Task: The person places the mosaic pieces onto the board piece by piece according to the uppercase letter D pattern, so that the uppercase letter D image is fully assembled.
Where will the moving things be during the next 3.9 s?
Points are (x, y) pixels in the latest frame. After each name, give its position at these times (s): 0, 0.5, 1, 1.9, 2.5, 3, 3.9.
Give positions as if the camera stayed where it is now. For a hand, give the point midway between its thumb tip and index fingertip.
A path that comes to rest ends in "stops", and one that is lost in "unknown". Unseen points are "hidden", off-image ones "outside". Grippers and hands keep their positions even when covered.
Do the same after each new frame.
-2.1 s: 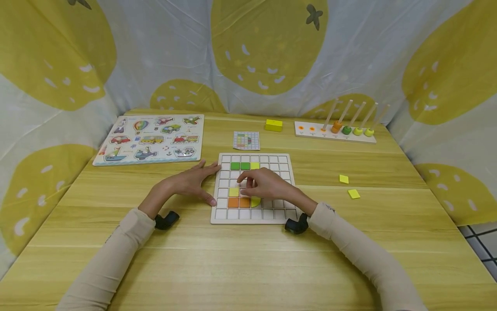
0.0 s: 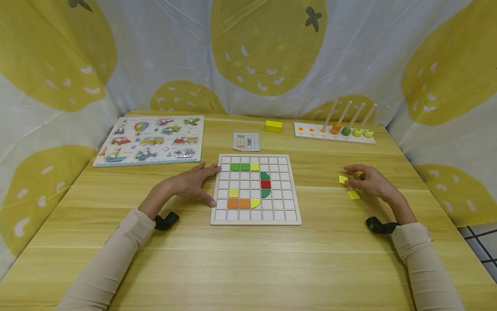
yellow square mosaic tile: (343, 180) (344, 180) (342, 178) (316, 169) (290, 167) (271, 168) (243, 177)
right hand: (342, 175) (339, 179) (339, 179) (314, 170) (288, 168) (268, 169) (240, 178)

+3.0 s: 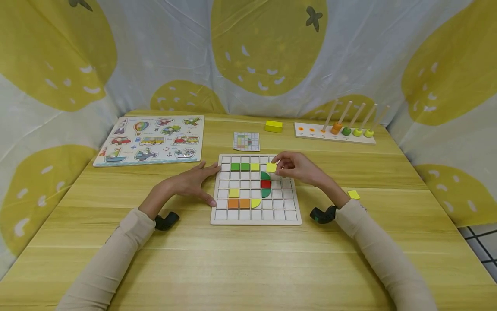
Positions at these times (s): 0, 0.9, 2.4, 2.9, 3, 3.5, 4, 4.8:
yellow square mosaic tile: (271, 168) (243, 177) (234, 183) stops
right hand: (269, 169) (241, 178) (232, 184) (238, 180) (242, 179) (279, 175) (324, 181) (353, 193)

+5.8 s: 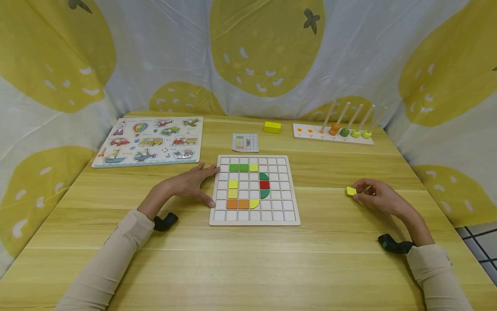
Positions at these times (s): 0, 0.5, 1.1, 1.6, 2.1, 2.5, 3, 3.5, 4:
yellow square mosaic tile: (351, 191) (341, 180) (317, 172) (298, 167) (273, 167) (258, 167) (243, 170) (236, 173) hidden
right hand: (350, 193) (339, 181) (316, 173) (296, 168) (271, 167) (256, 168) (242, 171) (233, 174) unknown

